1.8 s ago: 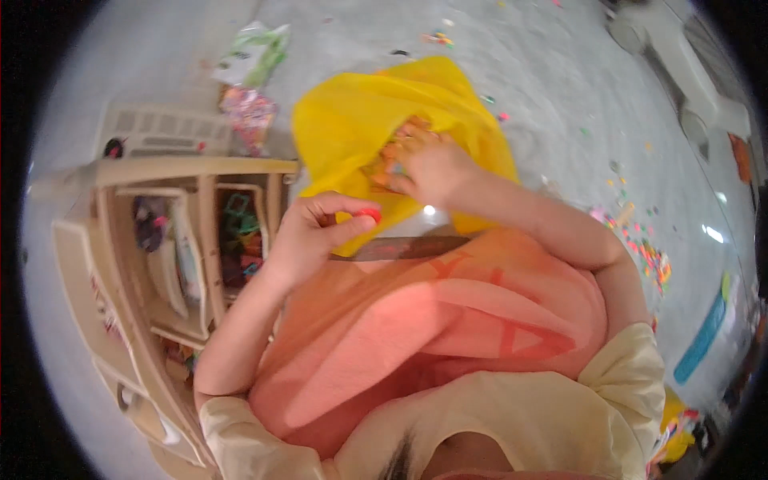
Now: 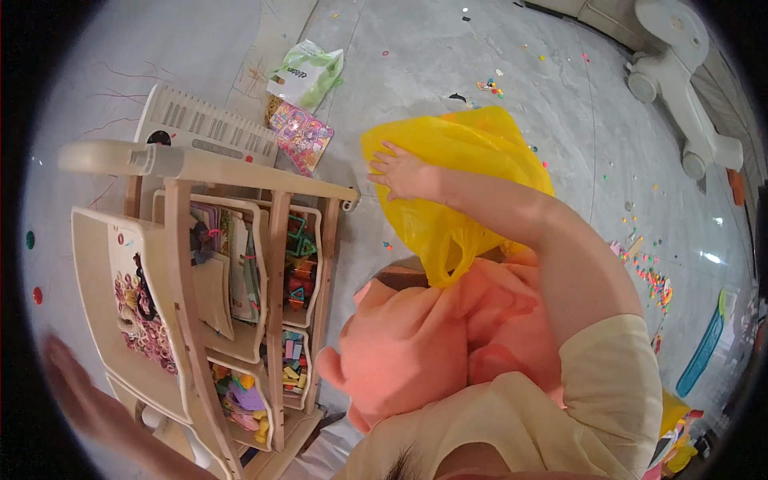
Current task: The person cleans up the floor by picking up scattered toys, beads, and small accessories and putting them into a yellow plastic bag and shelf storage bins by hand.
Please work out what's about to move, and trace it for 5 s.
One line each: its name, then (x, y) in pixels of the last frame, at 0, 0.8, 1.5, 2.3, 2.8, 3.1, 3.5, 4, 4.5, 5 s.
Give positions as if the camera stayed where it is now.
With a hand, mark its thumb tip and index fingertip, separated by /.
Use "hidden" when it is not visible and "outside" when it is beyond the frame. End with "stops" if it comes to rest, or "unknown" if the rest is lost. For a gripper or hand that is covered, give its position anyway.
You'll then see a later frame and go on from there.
yellow plastic bag: (458, 186) (486, 166) (485, 174) (484, 187) (484, 187) (484, 187) (493, 182) (492, 161) (490, 162) (474, 130)
pink cartoon card: (300, 136) (298, 137) (372, 164) (384, 122) (565, 113) (562, 232) (561, 130) (521, 187) (449, 175) (451, 114)
small blue and orange trinket: (388, 245) (388, 245) (384, 238) (380, 230) (405, 211) (432, 191) hidden hidden hidden hidden
left hand: (103, 378)/(88, 360) (328, 147)/(303, 146) (405, 221)/(391, 198) (387, 235)/(376, 231) (389, 217)/(387, 210) (438, 202)/(437, 190) (527, 200)/(529, 193) (474, 191)/(474, 149) (444, 190)/(438, 142) (412, 126)/(407, 81)
right hand: (390, 198)/(369, 177) (430, 155)/(425, 148) (421, 147)/(428, 140) (405, 106)/(406, 103) (566, 143)/(547, 128) (572, 230)/(567, 227) (560, 160)/(550, 143) (563, 169)/(549, 154) (500, 206)/(485, 192) (541, 174)/(543, 143)

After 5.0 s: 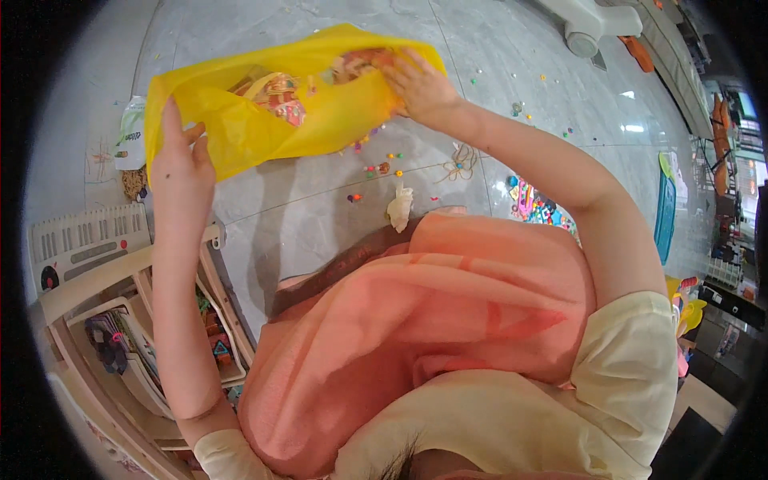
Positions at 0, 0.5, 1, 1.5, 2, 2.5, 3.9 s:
yellow plastic bag: (288, 102) (280, 89) (271, 94) (271, 94) (271, 93) (264, 102) (264, 102)
pink cartoon card: (274, 96) (260, 93) (257, 103) stops
crumpled white tissue: (400, 206) (400, 206) (364, 180) (319, 148) hidden hidden hidden
small black hair clip: hidden (401, 112) (401, 112) (401, 112) (401, 112) (401, 112) (369, 139)
handful of colorful beads: (370, 162) (370, 162) (370, 162) (370, 162) (370, 162) (370, 162) (352, 158)
left hand: (199, 140)/(175, 97) (170, 164)/(138, 125) (326, 248)/(308, 227) (343, 236)/(339, 220) (268, 98)/(259, 87) (341, 177)/(332, 173) (349, 183)/(348, 160)
right hand: (392, 113)/(381, 78) (364, 231)/(340, 219) (379, 183)/(363, 152) (334, 158)/(318, 132) (338, 53)/(331, 43) (431, 94)/(434, 77) (358, 177)/(353, 167)

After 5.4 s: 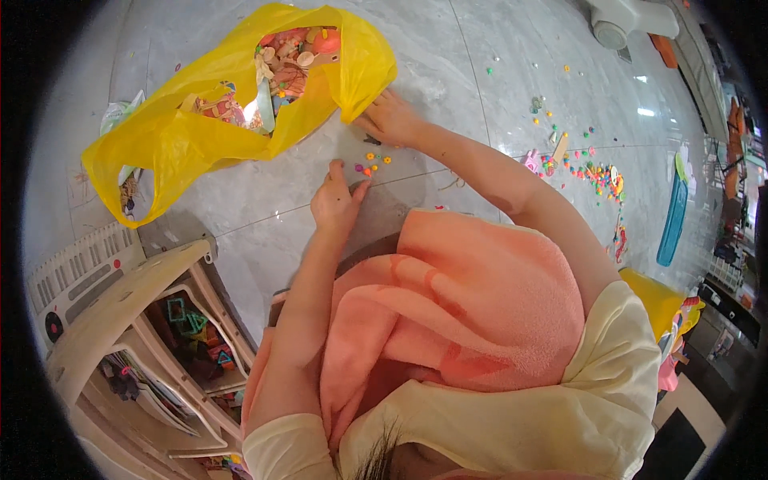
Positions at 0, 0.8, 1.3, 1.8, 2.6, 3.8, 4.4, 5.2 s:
yellow plastic bag: (240, 98) (240, 98) (244, 96) (258, 112) (249, 143) stops
small black hair clip: (372, 140) (372, 140) (372, 140) (372, 140) (372, 140) (379, 164) hidden hidden
handful of colorful beads: (371, 163) (371, 163) (364, 167) (370, 160) hidden (294, 114) stops
left hand: (369, 186)/(338, 162) (369, 191)/(348, 161) (278, 141)/(275, 107) (317, 180)/(327, 153) (385, 200)/(368, 169) (377, 170)/(370, 164) (365, 157)/(359, 150) (421, 215)/(415, 200)
right hand: (361, 122)/(355, 103) (371, 137)/(367, 119) (362, 184)/(363, 173) (364, 176)/(371, 166) (255, 116)/(268, 93) (402, 170)/(393, 160) (405, 160)/(403, 153) (429, 141)/(437, 124)

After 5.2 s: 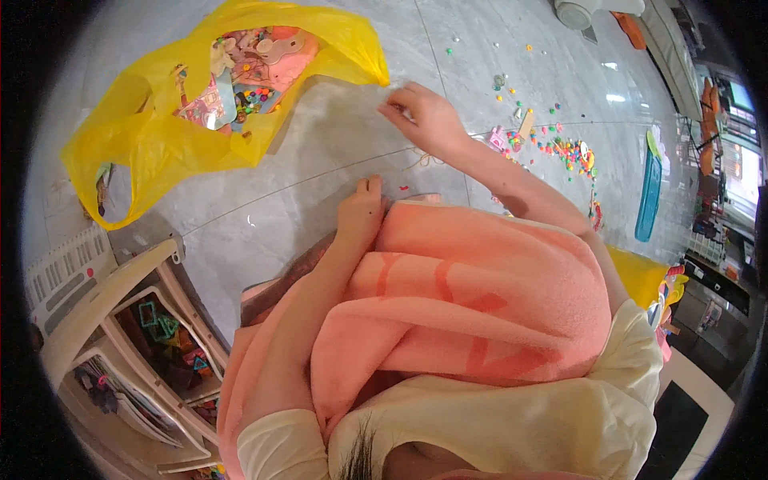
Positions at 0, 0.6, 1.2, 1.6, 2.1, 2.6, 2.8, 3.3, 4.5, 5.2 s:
yellow plastic bag: (222, 96) (222, 96) (197, 97) (209, 94) (215, 70) (227, 81) stops
white and green plastic bag: (84, 150) (84, 150) (84, 150) (84, 150) (84, 150) (84, 150) (84, 150) (84, 150) (148, 107) (162, 93)
brown shredded paper clump: (91, 205) (91, 205) (91, 205) (91, 205) (91, 205) (91, 205) (91, 205) (91, 205) (182, 65) (184, 134)
tangle of rubber bands: (427, 157) (426, 142) (181, 60) hidden hidden hidden hidden hidden hidden hidden
left hand: (385, 198)/(377, 184) (302, 118)/(293, 112) (246, 165)/(246, 158) (211, 217)/(218, 225) (270, 214)/(275, 221) (245, 272)/(249, 260) (245, 250)/(245, 240) (122, 170)/(126, 193) (151, 118)/(155, 108) (148, 132)/(121, 129)
right hand: (384, 118)/(392, 102) (421, 155)/(424, 143) (216, 74)/(223, 63) (289, 189)/(275, 186) (257, 50)/(244, 42) (265, 145)/(280, 142) (267, 102)/(288, 95) outside (122, 74)/(141, 20) (186, 114)/(188, 106)

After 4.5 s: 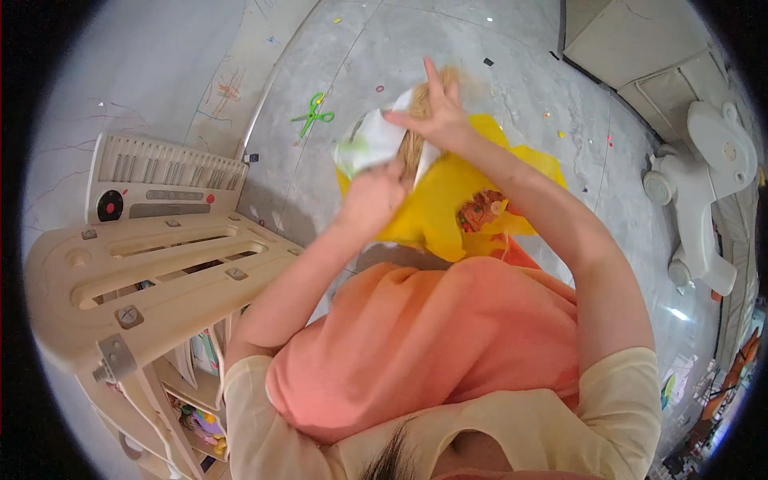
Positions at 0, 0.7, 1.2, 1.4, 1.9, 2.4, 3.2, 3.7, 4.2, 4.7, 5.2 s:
white and green plastic bag: (378, 144) (395, 143) (405, 138) (381, 141) (359, 179) (357, 189) (339, 192) stops
brown shredded paper clump: (420, 126) (381, 181) (426, 163) (396, 165) (388, 196) hidden hidden hidden hidden hidden hidden
left hand: (392, 188)/(398, 179) (374, 181)/(352, 151) (399, 188)/(389, 181) (389, 185)/(373, 188) (368, 249)/(355, 242) (345, 271)/(340, 259) (327, 313)/(323, 301) (328, 310)/(323, 297) (355, 349)/(351, 332) (346, 311)/(348, 296) (335, 308)/(330, 290)
right hand: (391, 114)/(431, 66) (417, 208)/(421, 201) (421, 117)/(416, 112) (398, 140)/(388, 129) (351, 127)/(360, 117) (262, 163)/(257, 160) (269, 222)/(259, 216) (269, 180)/(260, 163) (294, 137)/(278, 125) (305, 137)/(303, 132) (333, 146)/(325, 133)

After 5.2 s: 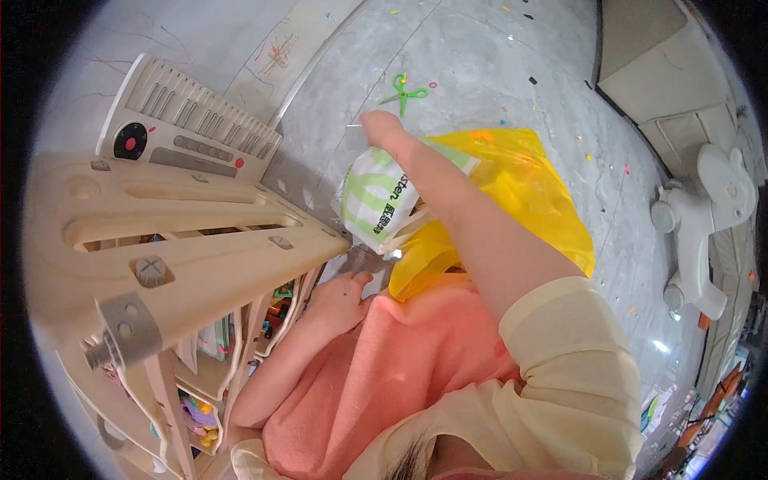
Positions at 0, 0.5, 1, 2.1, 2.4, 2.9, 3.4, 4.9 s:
yellow plastic bag: (504, 204) (507, 222) (488, 207) (479, 208) stops
green scissors: (403, 94) (403, 94) (403, 94) (403, 94) (403, 94) (391, 81) (378, 241) (282, 403)
small dark blue block: hidden (488, 166) hidden hidden hidden hidden (423, 244) hidden
orange and purple beads: hidden hidden hidden (382, 211) (352, 270) (363, 285) hidden hidden
left hand: (372, 299)/(365, 280) (438, 261)/(444, 242) (424, 244)/(450, 224) (354, 186)/(380, 178) (335, 246)/(354, 243) (363, 263)/(372, 257) (388, 246)/(399, 238) (270, 412)/(263, 404)
right hand: (370, 137)/(364, 122) (442, 162)/(456, 149) (510, 228)/(505, 211) (433, 86)/(426, 80) (400, 109)/(386, 99) (399, 92)/(398, 83) (380, 224)/(375, 234) (311, 329)/(310, 329)

